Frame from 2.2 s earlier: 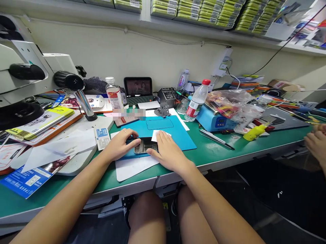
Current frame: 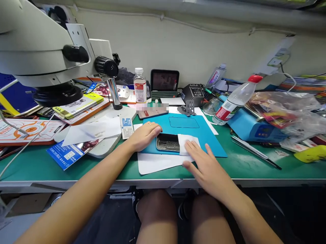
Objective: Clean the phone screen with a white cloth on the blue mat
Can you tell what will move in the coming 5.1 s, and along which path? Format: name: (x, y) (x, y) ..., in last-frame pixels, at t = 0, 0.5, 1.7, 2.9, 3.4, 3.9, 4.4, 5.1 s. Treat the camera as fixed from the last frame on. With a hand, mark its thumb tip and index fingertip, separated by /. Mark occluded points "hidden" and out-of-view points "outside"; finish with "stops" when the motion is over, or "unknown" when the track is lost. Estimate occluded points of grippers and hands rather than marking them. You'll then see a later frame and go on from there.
white cleaning cloth: (187, 144) (187, 141) (187, 146) (187, 139) (167, 148) (165, 146) (168, 145) (186, 137)
left hand: (160, 127)/(161, 135) (160, 127)/(161, 135) (159, 127)/(161, 135) (168, 153)/(166, 121) (158, 124)/(161, 119) (159, 125)/(163, 130) (161, 131)/(165, 134) (164, 134)/(163, 136)
right hand: (181, 162)/(182, 143) (183, 155)/(182, 142) (181, 161)/(181, 146) (179, 156)/(184, 141) (152, 173)/(161, 146) (151, 164)/(159, 142) (152, 168)/(160, 145) (176, 149)/(180, 135)

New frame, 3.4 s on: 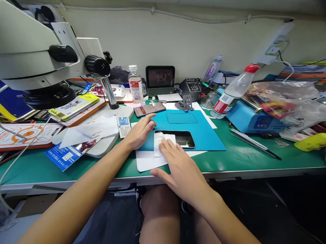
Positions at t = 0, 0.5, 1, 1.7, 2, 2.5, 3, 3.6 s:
white cleaning cloth: (164, 143) (161, 141) (164, 140) (183, 131) (195, 140) hidden hidden (211, 116)
clear glass screen protector: (181, 118) (181, 118) (181, 118) (181, 118) (181, 118) (181, 118) (181, 119) (182, 108)
left hand: (154, 120)/(157, 115) (155, 120)/(160, 125) (158, 127)/(162, 130) (160, 129)/(161, 131) (161, 129)/(161, 131) (207, 158)/(221, 144) (175, 135)/(183, 127) (187, 133)/(177, 111)
right hand: (150, 169)/(158, 141) (148, 160)/(157, 138) (149, 164)/(158, 141) (173, 143)/(178, 130) (195, 156)/(191, 139) (188, 119)/(186, 109) (181, 124)/(178, 109) (188, 105)/(179, 97)

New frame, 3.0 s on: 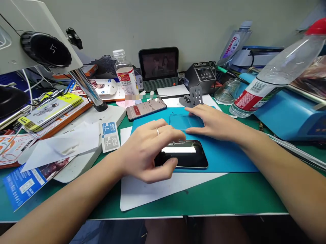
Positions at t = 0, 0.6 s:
clear glass screen protector: (185, 122) (185, 111)
left hand: (173, 158)/(186, 145) (193, 152)/(178, 114)
right hand: (185, 129)/(182, 108) (195, 107)/(181, 91)

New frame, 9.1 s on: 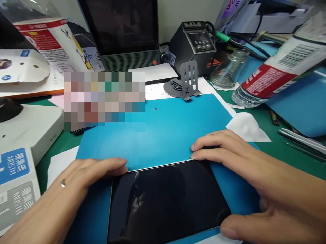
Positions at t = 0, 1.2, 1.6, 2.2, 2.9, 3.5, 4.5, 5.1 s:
white cleaning cloth: (248, 127) (248, 127) (248, 127) (248, 127) (230, 165) (82, 242) (239, 201) (249, 204)
clear glass screen protector: (166, 201) (168, 195) (165, 199) (158, 242) hidden hidden hidden hidden
right hand: (224, 215)/(192, 165) outside/(196, 147) (223, 223)/(191, 162) unknown

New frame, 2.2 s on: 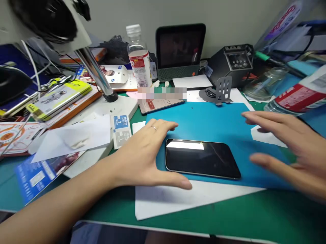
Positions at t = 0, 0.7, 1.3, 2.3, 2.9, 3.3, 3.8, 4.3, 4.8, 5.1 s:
white cleaning cloth: (268, 136) (244, 138) (164, 156) (248, 163) (254, 164) (242, 170) (256, 178) (250, 176) (236, 161) (238, 159)
left hand: (190, 184)/(182, 128) (174, 181)/(171, 144) (175, 179)/(167, 151) (175, 181)/(173, 146) (176, 180)/(172, 147) stops

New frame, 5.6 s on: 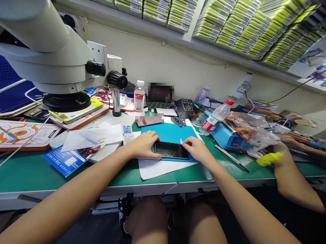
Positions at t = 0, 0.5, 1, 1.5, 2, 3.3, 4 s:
white cleaning cloth: (182, 142) (171, 142) (169, 140) (173, 143) (174, 144) (172, 144) (166, 140)
right hand: (185, 145)/(185, 148) (174, 144)/(173, 148) (172, 143)/(171, 146) (174, 145)/(174, 148) (174, 145)/(174, 148) (171, 145)/(172, 148) (168, 142)/(168, 145)

